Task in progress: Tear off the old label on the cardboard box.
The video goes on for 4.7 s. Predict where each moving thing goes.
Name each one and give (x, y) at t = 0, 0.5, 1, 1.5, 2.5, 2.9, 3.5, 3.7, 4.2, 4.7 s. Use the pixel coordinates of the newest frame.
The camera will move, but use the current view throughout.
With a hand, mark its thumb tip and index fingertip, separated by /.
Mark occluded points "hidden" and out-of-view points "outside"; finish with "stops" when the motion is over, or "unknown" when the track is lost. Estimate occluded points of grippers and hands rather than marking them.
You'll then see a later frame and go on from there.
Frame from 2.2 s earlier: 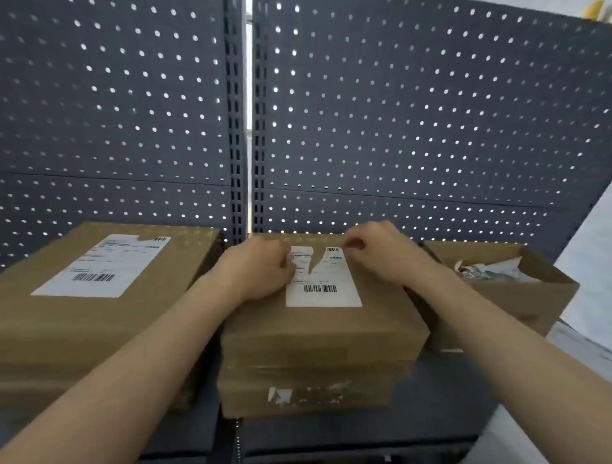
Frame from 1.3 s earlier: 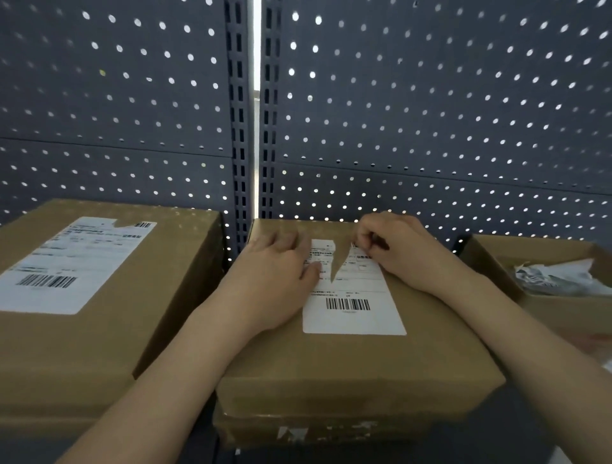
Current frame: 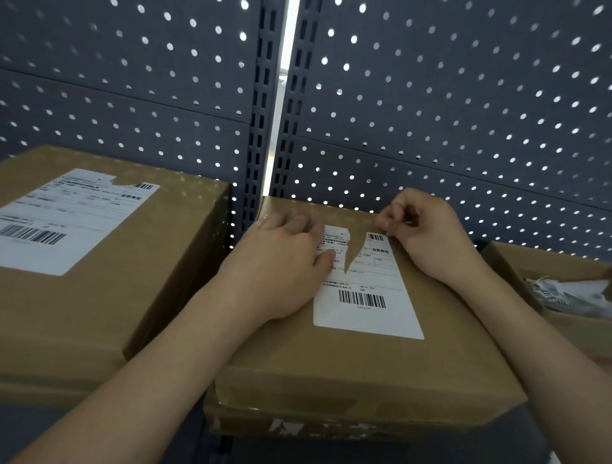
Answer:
right hand: (387, 221)/(398, 225) (385, 220)/(380, 228) (373, 226)/(365, 223) (371, 224)/(371, 224) (380, 228)/(373, 232) (371, 225)/(374, 223) (379, 223)/(389, 222) (369, 228)/(380, 227) (379, 229)/(374, 234) (374, 223)/(367, 224)

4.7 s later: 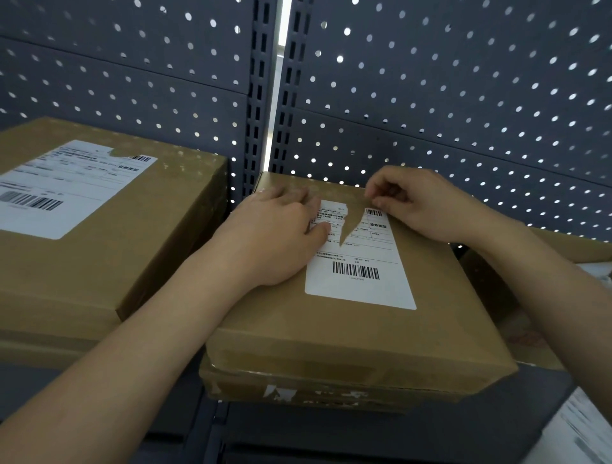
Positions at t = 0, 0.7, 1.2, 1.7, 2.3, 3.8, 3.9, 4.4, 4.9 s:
right hand: (374, 199)/(366, 199) (367, 208)/(371, 212) (374, 203)/(374, 209) (367, 205)/(367, 212) (374, 200)/(373, 209) (380, 201)/(374, 210) (378, 199)/(372, 207) stops

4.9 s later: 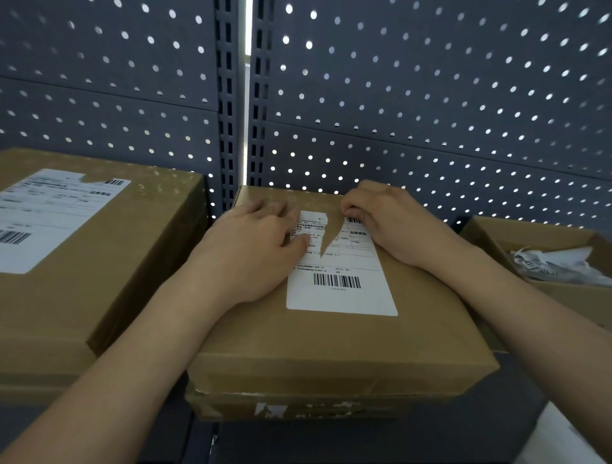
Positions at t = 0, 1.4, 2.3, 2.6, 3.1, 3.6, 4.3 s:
left hand: (309, 227)/(303, 194) (309, 227)/(303, 192) (310, 226)/(304, 197) (310, 227)/(304, 205) (310, 227)/(304, 200) (286, 227)/(294, 209) (286, 227)/(292, 207)
right hand: (353, 208)/(348, 216) (350, 209)/(343, 209) (344, 223)/(340, 224) (354, 213)/(351, 221) (334, 236)/(351, 216) (340, 240)/(357, 239) (354, 235)/(370, 232)

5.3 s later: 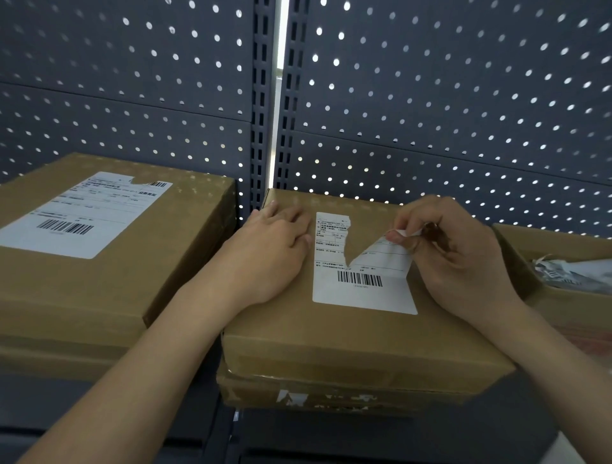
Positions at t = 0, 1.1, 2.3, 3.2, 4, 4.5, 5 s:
white shipping label: (361, 268) (345, 274) (329, 262) stops
left hand: (309, 229)/(315, 205) (307, 228)/(314, 206) (308, 226)/(316, 204) (292, 230)/(301, 231) (289, 229)/(297, 224) (291, 232)/(298, 223) (291, 232)/(301, 218)
right hand: (393, 230)/(407, 232) (372, 270)/(356, 276) (369, 293)/(357, 215) (389, 200)/(402, 241) (319, 205)/(311, 213) (319, 204)/(311, 211) (323, 204)/(317, 212)

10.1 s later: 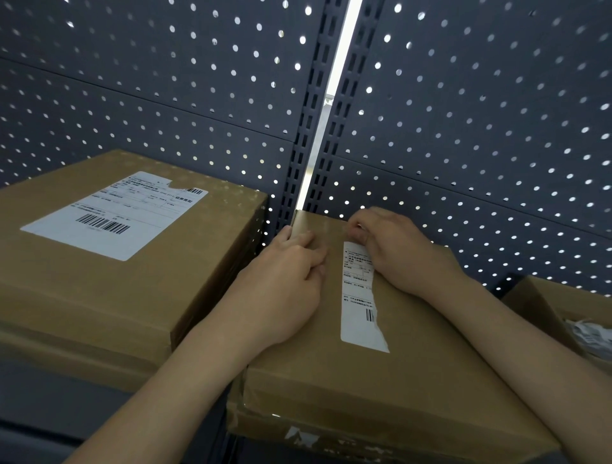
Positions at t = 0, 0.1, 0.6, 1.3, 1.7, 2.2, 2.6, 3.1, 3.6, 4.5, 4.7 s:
torn label scrap with barcode: hidden hidden hidden hidden hidden hidden hidden hidden (370, 240) (382, 243) (382, 243)
right hand: (354, 230)/(348, 236) (349, 230)/(346, 237) (346, 236)/(346, 237) (343, 235)/(344, 239) (345, 230)/(346, 237) (341, 233)/(343, 237) (342, 237)/(342, 235) (355, 235)/(352, 243) (346, 242)/(347, 244) (358, 242)/(362, 247) (366, 240)/(364, 245)

